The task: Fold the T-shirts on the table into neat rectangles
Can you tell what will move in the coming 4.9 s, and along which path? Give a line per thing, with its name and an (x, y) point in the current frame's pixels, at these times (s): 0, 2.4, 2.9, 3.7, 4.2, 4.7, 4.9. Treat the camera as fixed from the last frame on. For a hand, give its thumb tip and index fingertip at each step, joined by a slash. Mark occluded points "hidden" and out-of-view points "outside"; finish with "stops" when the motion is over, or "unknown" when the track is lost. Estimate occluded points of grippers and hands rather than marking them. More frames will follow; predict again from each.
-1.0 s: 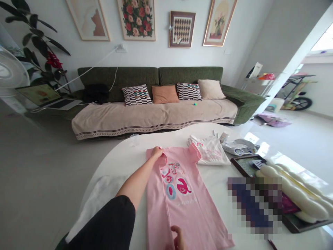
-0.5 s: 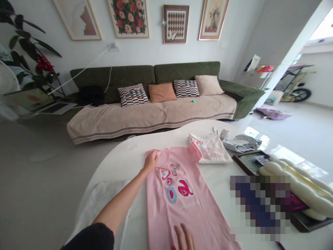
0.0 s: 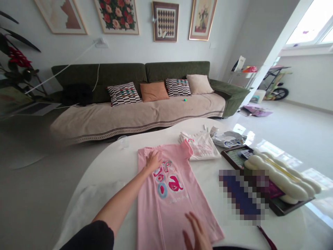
pink T-shirt: (171, 194) (160, 190) (159, 191) (160, 204) (160, 214) (157, 244) (161, 203)
left hand: (165, 160)/(163, 154) (170, 146)/(171, 143) (170, 162)/(168, 153) outside/(158, 241) outside outside (141, 183)/(144, 181)

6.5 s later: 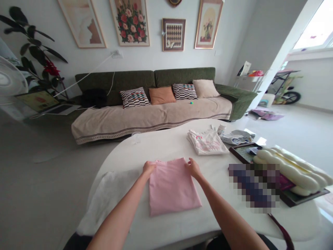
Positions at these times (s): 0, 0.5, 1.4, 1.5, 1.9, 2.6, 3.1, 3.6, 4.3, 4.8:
pink T-shirt: (173, 186) (167, 158) (174, 177) (174, 181) (181, 194) (184, 192) (186, 197) (206, 190) (211, 137) (207, 140)
left hand: (156, 166)/(155, 164) (152, 159)/(153, 153) (190, 208)/(191, 201) (186, 219)/(187, 210) (202, 212)/(204, 203) (177, 189)/(173, 174) (163, 209)/(162, 196) (183, 191)/(185, 187) (198, 151)/(196, 150) (129, 183)/(130, 178)
right hand: (184, 163)/(186, 160) (188, 149)/(188, 148) (188, 204)/(182, 204) (201, 197)/(193, 197) (200, 181)/(196, 170) (192, 191)/(193, 178) (209, 212)/(209, 201) (228, 194)/(224, 195) (224, 147)/(224, 142) (200, 166)/(198, 161)

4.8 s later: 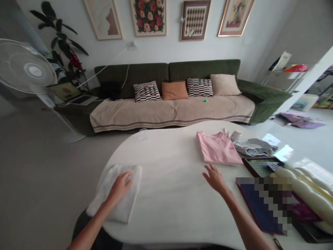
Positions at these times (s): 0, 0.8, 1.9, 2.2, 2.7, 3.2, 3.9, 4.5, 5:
white T-shirt with blue print: (119, 192) (120, 192) (159, 163) (156, 111) (165, 178) (167, 187) (167, 192) (166, 185) (167, 182)
left hand: (132, 180)/(133, 175) (119, 172)/(123, 174) (114, 128)/(114, 130) (105, 72)/(100, 73) (134, 220)/(134, 220) (153, 190)/(153, 176) (155, 174)/(157, 166) (160, 159)/(158, 151) (161, 155)/(159, 147)
right hand: (204, 175)/(203, 168) (179, 217)/(175, 201) (211, 136)/(218, 136) (217, 75)/(224, 76) (205, 219)/(204, 222) (187, 202)/(189, 189) (180, 180)/(183, 171) (174, 161)/(178, 152) (174, 156)/(179, 149)

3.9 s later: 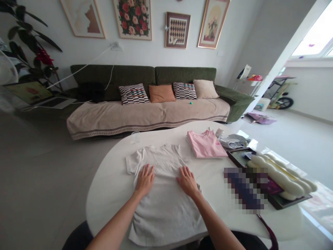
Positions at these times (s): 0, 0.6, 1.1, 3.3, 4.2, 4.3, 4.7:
white T-shirt with blue print: (164, 193) (163, 182) (163, 178) (169, 193) (176, 190) stops
left hand: (153, 176)/(154, 168) (156, 160)/(153, 153) (157, 156)/(153, 149) (130, 161)/(127, 162) (158, 147)/(158, 147) (154, 148)/(156, 145) (144, 153)/(148, 152)
right hand: (178, 178)/(180, 169) (170, 160)/(172, 152) (169, 156)/(173, 149) (144, 242)/(138, 239) (172, 226)/(169, 214) (174, 225)/(171, 214) (156, 232)/(156, 213)

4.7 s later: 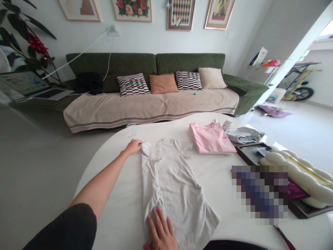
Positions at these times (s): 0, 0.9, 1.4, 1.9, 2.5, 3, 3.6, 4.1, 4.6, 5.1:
white T-shirt with blue print: (173, 189) (170, 188) (173, 188) (163, 195) (161, 194) (161, 187) (161, 201) (160, 188) stops
left hand: (140, 146)/(144, 145) (156, 157)/(155, 149) (191, 151)/(188, 147) (152, 149)/(152, 148) (161, 150)/(163, 144) (173, 151)/(168, 139) outside (147, 168)/(146, 169) (147, 161)/(146, 152) (161, 179)/(160, 167)
right hand: (147, 239)/(148, 216) (163, 226)/(162, 206) (204, 205)/(207, 208) (187, 237)/(174, 222) (182, 216)/(176, 198) (170, 230)/(175, 204) outside/(176, 238) (173, 167)/(171, 167) (171, 165)/(173, 156) (163, 180)/(163, 168)

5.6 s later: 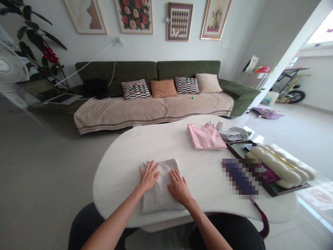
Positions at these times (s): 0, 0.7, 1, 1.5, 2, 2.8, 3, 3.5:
white T-shirt with blue print: (163, 186) (162, 184) (161, 147) (165, 169) (162, 176) (159, 169) stops
left hand: (159, 172)/(159, 164) (149, 163)/(149, 157) (144, 159)/(148, 149) (151, 165)/(154, 159) (162, 203)/(163, 192) (165, 173)/(161, 162) stops
right hand: (171, 186)/(170, 173) (169, 155)/(170, 155) (181, 153)/(179, 148) (153, 206)/(148, 191) (181, 185)/(177, 181) (236, 181)/(249, 181) (235, 180)/(250, 181) (236, 180)/(247, 175)

